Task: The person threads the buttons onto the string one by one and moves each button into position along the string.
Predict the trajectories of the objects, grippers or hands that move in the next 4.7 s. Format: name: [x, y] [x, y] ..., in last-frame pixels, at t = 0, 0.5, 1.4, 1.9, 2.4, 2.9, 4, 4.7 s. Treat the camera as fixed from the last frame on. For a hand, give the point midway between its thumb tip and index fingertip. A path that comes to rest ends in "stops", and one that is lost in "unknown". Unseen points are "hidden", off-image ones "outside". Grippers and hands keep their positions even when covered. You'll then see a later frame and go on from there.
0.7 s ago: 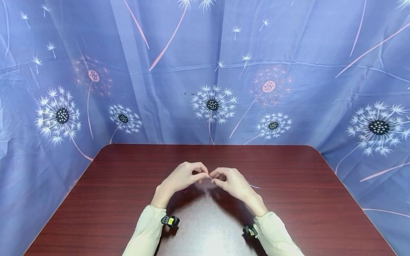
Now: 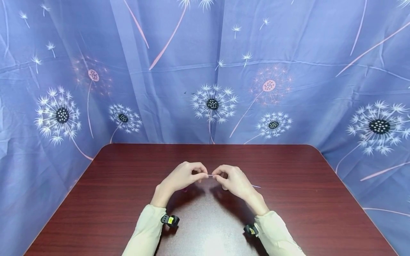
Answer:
dark magenta button: [185, 189] [185, 189] [185, 189] [185, 188] [185, 187] [185, 185] [194, 175] [198, 173]
left hand: [209, 176] [205, 177] [197, 184] [193, 190] [188, 191] [188, 188] [198, 178] [200, 174]

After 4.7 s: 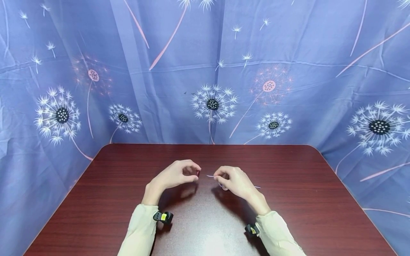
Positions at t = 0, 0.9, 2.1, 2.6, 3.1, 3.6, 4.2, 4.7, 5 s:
dark magenta button: [198, 174] [204, 175] [206, 176] [209, 177] stops
left hand: [200, 175] [206, 176] [208, 178] stops

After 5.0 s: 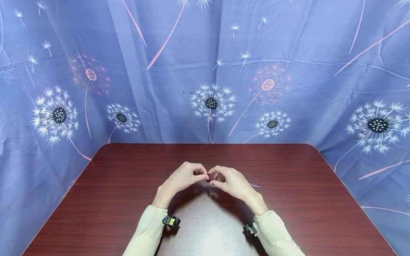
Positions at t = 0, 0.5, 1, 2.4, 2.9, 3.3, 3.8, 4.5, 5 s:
thin lilac string: hidden [208, 179] [211, 180] [215, 184] [222, 186] [225, 186] [228, 185] [226, 184] [224, 184]
dark magenta button: [209, 177] [211, 180] [215, 182] [219, 187] [219, 187] [219, 187] [219, 187] [217, 186] [213, 185]
left hand: [210, 178] [207, 180] [204, 178] [203, 179] [204, 180] [205, 181] [204, 182] [197, 181] [190, 180]
right hand: [211, 179] [214, 181] [217, 184] [224, 186] [237, 182] [249, 180] [260, 186] [261, 182] [260, 177]

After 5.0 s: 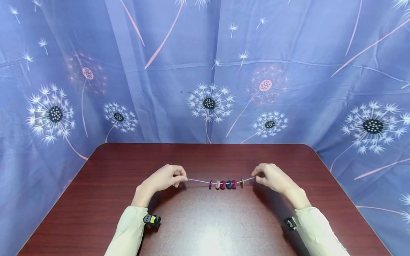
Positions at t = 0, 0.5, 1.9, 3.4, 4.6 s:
thin lilac string: [222, 183] [211, 183] stops
dark magenta button: [210, 185] [199, 184] [197, 181] [201, 183] [201, 183]
pale pink button: [218, 185] [206, 183] [204, 181] [207, 181] [207, 181]
crimson button: [223, 185] [212, 183] stops
dark blue button: [229, 184] [219, 183] [215, 181] stops
magenta button: [234, 184] [222, 183] [220, 180] hidden hidden
translucent grey button: [242, 183] [230, 182] [227, 181] hidden hidden
left hand: [188, 180] [176, 179] [175, 180] [181, 183] [179, 183]
right hand: [257, 177] [247, 174] [243, 180] [221, 178] [213, 182]

